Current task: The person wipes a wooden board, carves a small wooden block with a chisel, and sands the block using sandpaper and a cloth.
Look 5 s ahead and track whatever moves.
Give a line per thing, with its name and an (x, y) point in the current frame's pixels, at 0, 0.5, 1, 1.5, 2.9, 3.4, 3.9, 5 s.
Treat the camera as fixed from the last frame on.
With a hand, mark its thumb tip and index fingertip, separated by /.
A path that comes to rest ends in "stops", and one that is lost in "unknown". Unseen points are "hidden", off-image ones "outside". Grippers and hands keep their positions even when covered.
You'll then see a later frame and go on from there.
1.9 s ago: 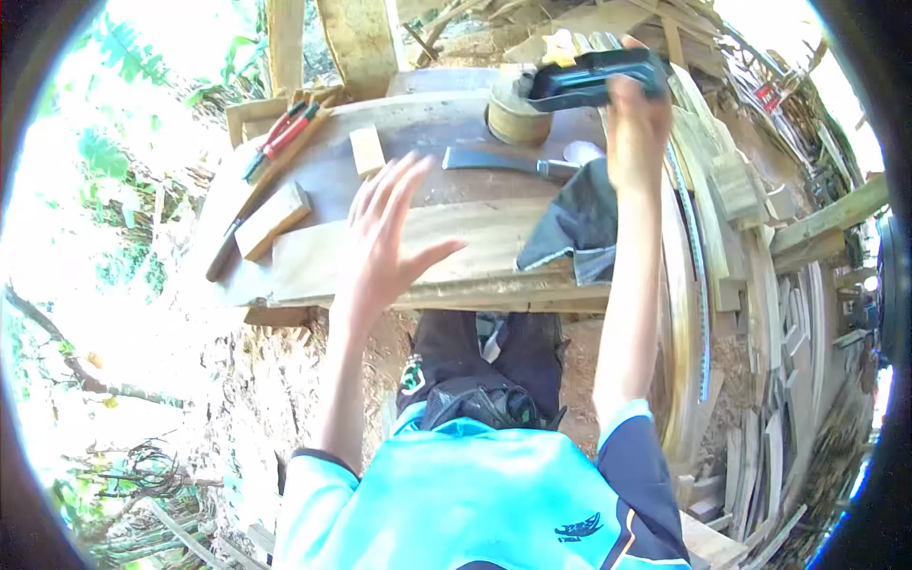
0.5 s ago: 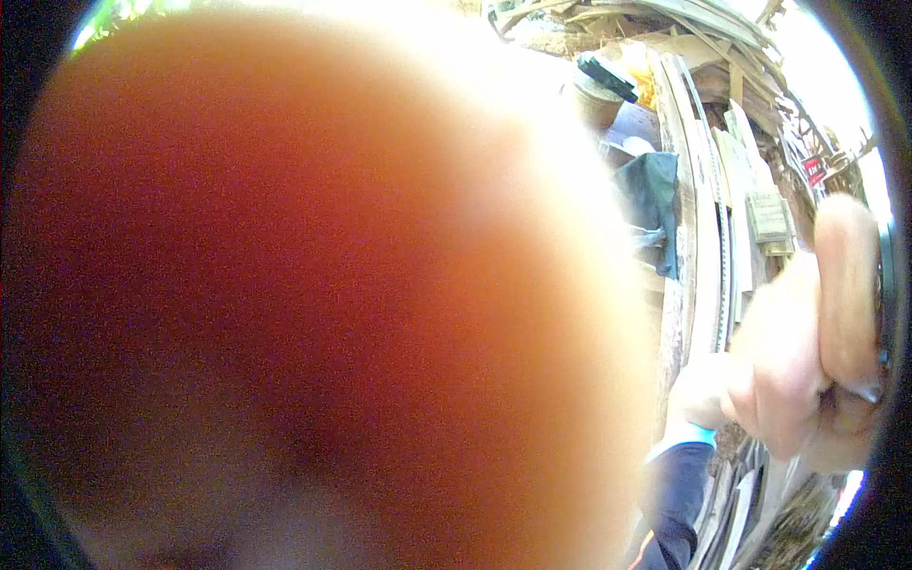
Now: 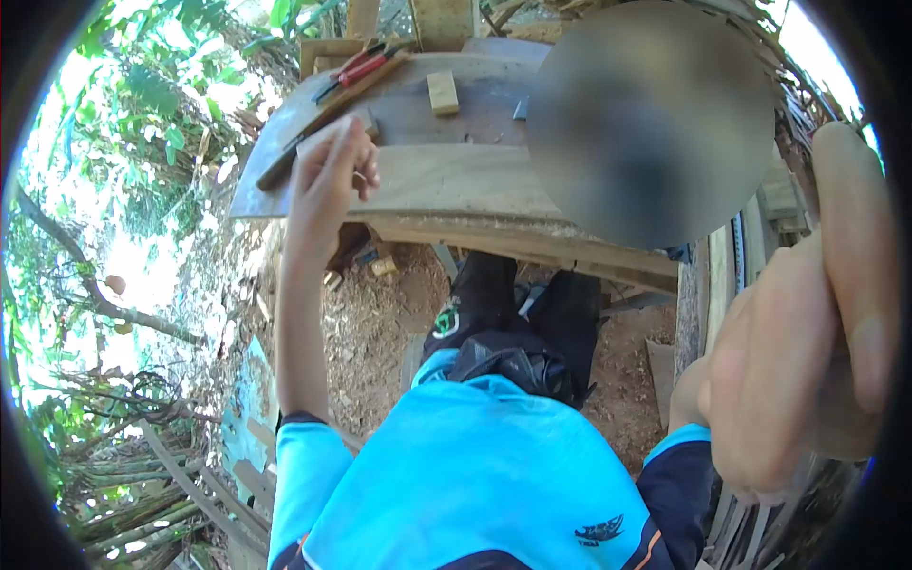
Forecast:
dark grey cloth: (677, 198) (663, 196) (503, 192) (349, 171) (458, 158) (454, 178) (415, 183) (334, 201)
squarish wooden block: hidden hidden hidden hidden hidden (660, 176) (353, 204) hidden
left hand: (354, 121)/(364, 164) (240, 341)/(266, 390) (149, 222)/(157, 233) (297, 170)/(297, 150) (651, 193)/(646, 124) (641, 214)/(631, 134) (358, 239)/(323, 184) (354, 241)/(331, 196)
right hand: (808, 514)/(740, 489) (755, 403)/(682, 323) (470, 209)/(492, 167) (313, 190)/(318, 160) (453, 225)/(469, 200) (453, 225)/(466, 197) (408, 216)/(421, 185) (334, 256)/(332, 212)

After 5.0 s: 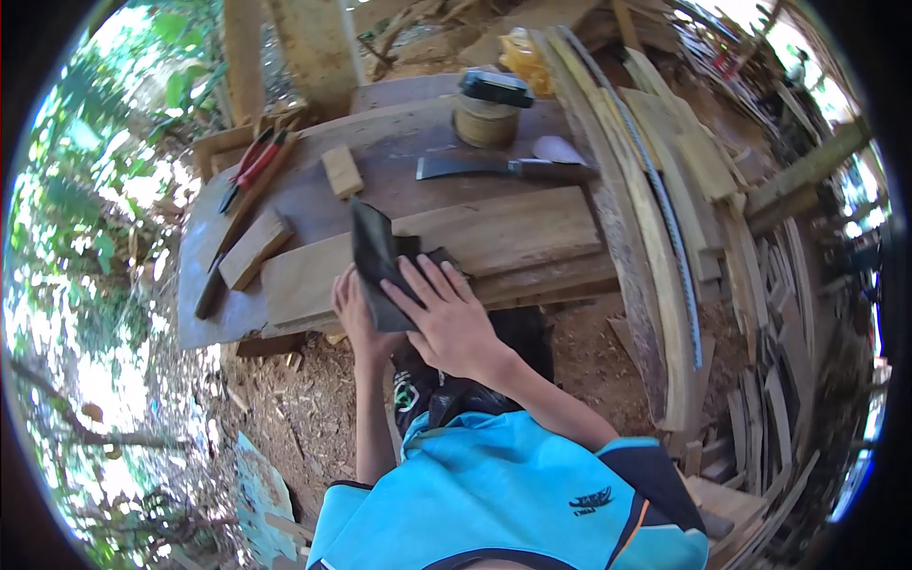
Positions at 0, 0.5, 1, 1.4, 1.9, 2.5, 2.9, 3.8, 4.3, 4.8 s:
dark grey cloth: (388, 268) (387, 266) (391, 248) (479, 248) (458, 239) (422, 316) (467, 276) (448, 261) (469, 246) (460, 247)
squarish wooden block: hidden hidden (376, 277) (411, 248) (453, 261) (438, 278) (428, 291) (417, 289) (430, 283) (419, 261)
left hand: (406, 305)/(366, 262) (406, 308)/(369, 270) (402, 297)/(359, 260) (402, 285)/(385, 220) (442, 292)/(456, 240) (430, 293)/(411, 271) (434, 304)/(414, 279) (440, 302)/(387, 243) (448, 303)/(375, 241) (431, 288)/(373, 238)
right hand: (406, 330)/(390, 282) (413, 334)/(398, 288) (399, 283)/(388, 253) (485, 237)/(498, 224) (451, 240)/(444, 215) (428, 285)/(416, 252) (436, 266)/(423, 243) (426, 278)/(407, 243) (437, 268)/(427, 231) (447, 247)/(432, 231)

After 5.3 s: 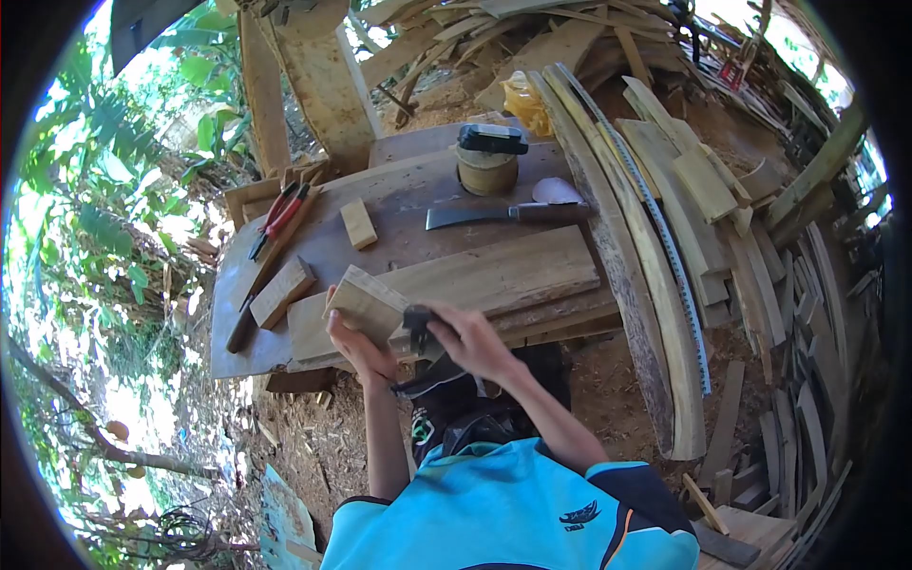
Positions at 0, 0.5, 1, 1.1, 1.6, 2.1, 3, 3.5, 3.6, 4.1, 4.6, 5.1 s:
dark grey cloth: (422, 339) (405, 232) stops
squarish wooden block: (366, 305) (397, 303) (430, 292) (431, 295) (430, 295) (446, 302) (462, 298) (457, 284) (446, 292) (462, 290) (451, 293) (450, 289)
round purple sandpaper disc: (556, 191) (548, 192) (544, 190) (549, 181) (458, 270) (460, 261) (479, 260) (489, 260) (484, 256) (475, 255) hidden hidden
left hand: (330, 313)/(340, 288) (378, 295)/(369, 289) (429, 296)/(428, 270) (440, 305)/(431, 276) (458, 313)/(425, 281) (464, 318)/(441, 288) (472, 308)/(458, 280) (462, 302)/(437, 269) (460, 297)/(429, 265) (480, 324)/(445, 247) (452, 327)/(425, 258) (448, 327)/(424, 260)
right hand: (429, 324)/(419, 301) (549, 202)/(546, 188) (541, 197)/(541, 185) (555, 184)/(552, 171) (437, 266)/(442, 233) (431, 297)/(437, 235) (458, 290)/(454, 242) (459, 291)/(466, 235) (461, 283)/(466, 233) (452, 241)/(460, 209) (436, 296)/(428, 255) (452, 266)/(450, 228)

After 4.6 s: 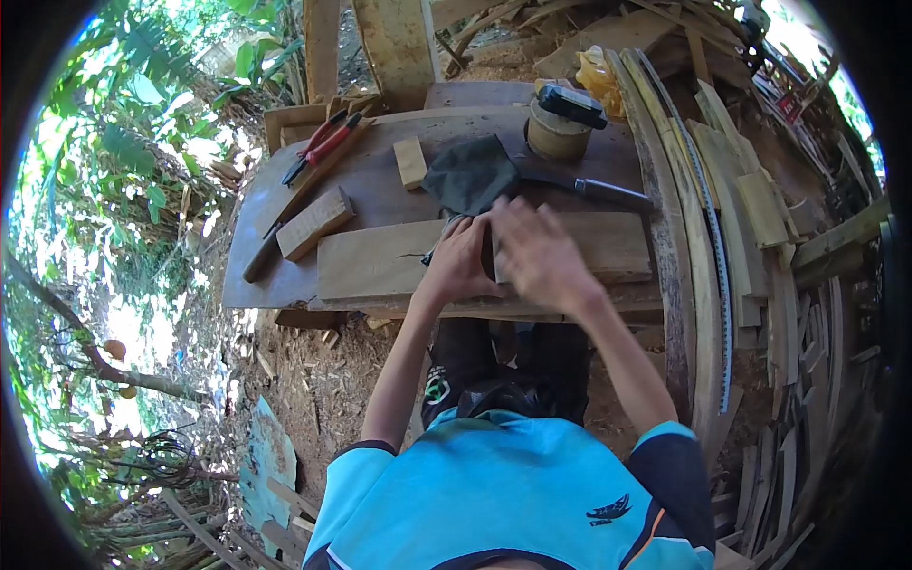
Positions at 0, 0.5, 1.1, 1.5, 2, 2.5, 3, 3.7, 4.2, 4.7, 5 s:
round purple sandpaper disc: hidden hidden hidden hidden (549, 250) (530, 212) (523, 234) hidden hidden hidden hidden
left hand: (507, 290)/(493, 212) (503, 290)/(492, 214) (505, 295)/(492, 219) (507, 288)/(486, 218) (510, 287)/(489, 210) (522, 286)/(502, 214) (522, 281)/(494, 213) (521, 276)/(493, 209) stops
right hand: (501, 254)/(498, 209) (521, 226)/(525, 186) (511, 247)/(519, 196) (508, 281)/(531, 193) (540, 266)/(540, 220) (519, 222)/(525, 189) (517, 245)/(521, 211) (527, 234)/(527, 203) (522, 235)/(523, 203) (509, 258)/(508, 219) (504, 252)/(501, 219)

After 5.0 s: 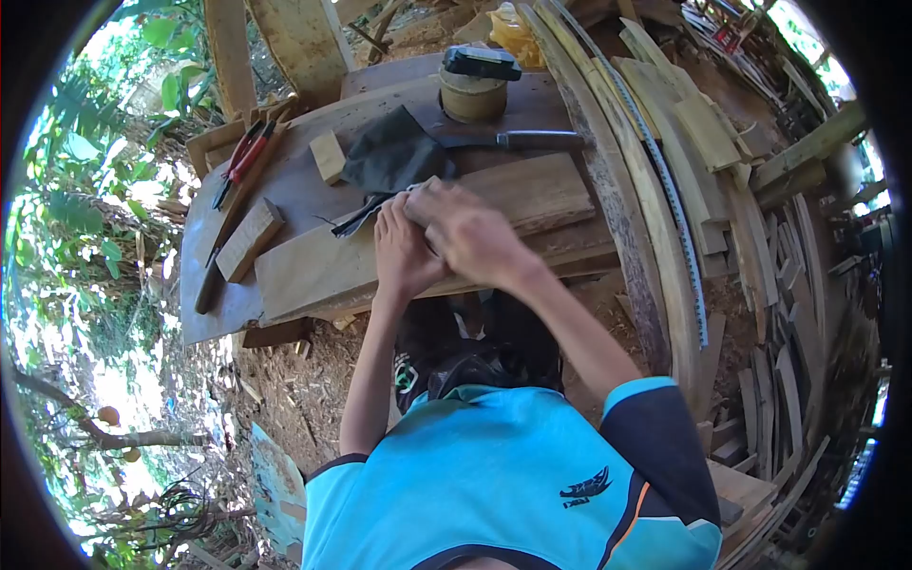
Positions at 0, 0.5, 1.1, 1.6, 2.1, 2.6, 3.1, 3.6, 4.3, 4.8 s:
squarish wooden block: (429, 221) (436, 205) (416, 252) (439, 241) (444, 224) (440, 227) (436, 222) (432, 222) (448, 216) (440, 220)
round purple sandpaper disc: hidden (481, 189) (470, 213) (463, 205) (426, 245) (448, 191) (493, 216) (497, 222) (476, 201) (490, 173)
left hand: (453, 243)/(410, 188) (468, 240)/(398, 175) (427, 270)/(399, 235) (454, 272)/(427, 199) (463, 251)/(442, 204) (459, 260)/(443, 203) (446, 260)/(406, 200) (437, 237)/(402, 206) (449, 234)/(431, 205) (450, 239)/(437, 200)
right hand: (430, 227)/(420, 194) (483, 191)/(468, 170) (482, 213)/(465, 203) (457, 224)/(459, 183) (439, 269)/(414, 246) (464, 217)/(446, 194) (486, 228)/(478, 217) (490, 235)/(483, 243) (488, 199)/(462, 198) (505, 152)/(496, 160)

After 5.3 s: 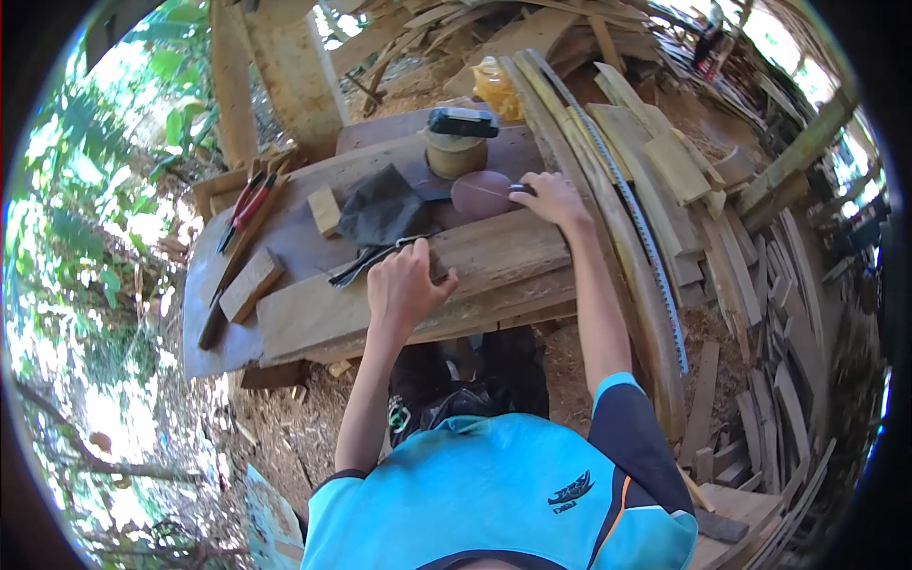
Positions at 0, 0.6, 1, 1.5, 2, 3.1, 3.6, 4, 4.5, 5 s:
wide chisel with wooden handle: (513, 188) (573, 181) (565, 200) (510, 244) (494, 280) (493, 264) (472, 276) (485, 279) (491, 266) (530, 266)
left hand: (453, 272)/(421, 263) (450, 281)/(420, 265) (441, 295)/(427, 259) (439, 290)/(427, 256) (438, 289)/(430, 251) (428, 267)/(426, 257) (442, 276)/(425, 252) stops
right hand: (510, 200)/(525, 188) (611, 96)/(634, 73) (559, 148)/(586, 122) (564, 177)/(526, 138) (571, 238)/(561, 186) (544, 216)/(579, 208) (520, 210)/(555, 198) (522, 222)/(554, 213) (537, 220)/(564, 212) (574, 218)/(602, 210)

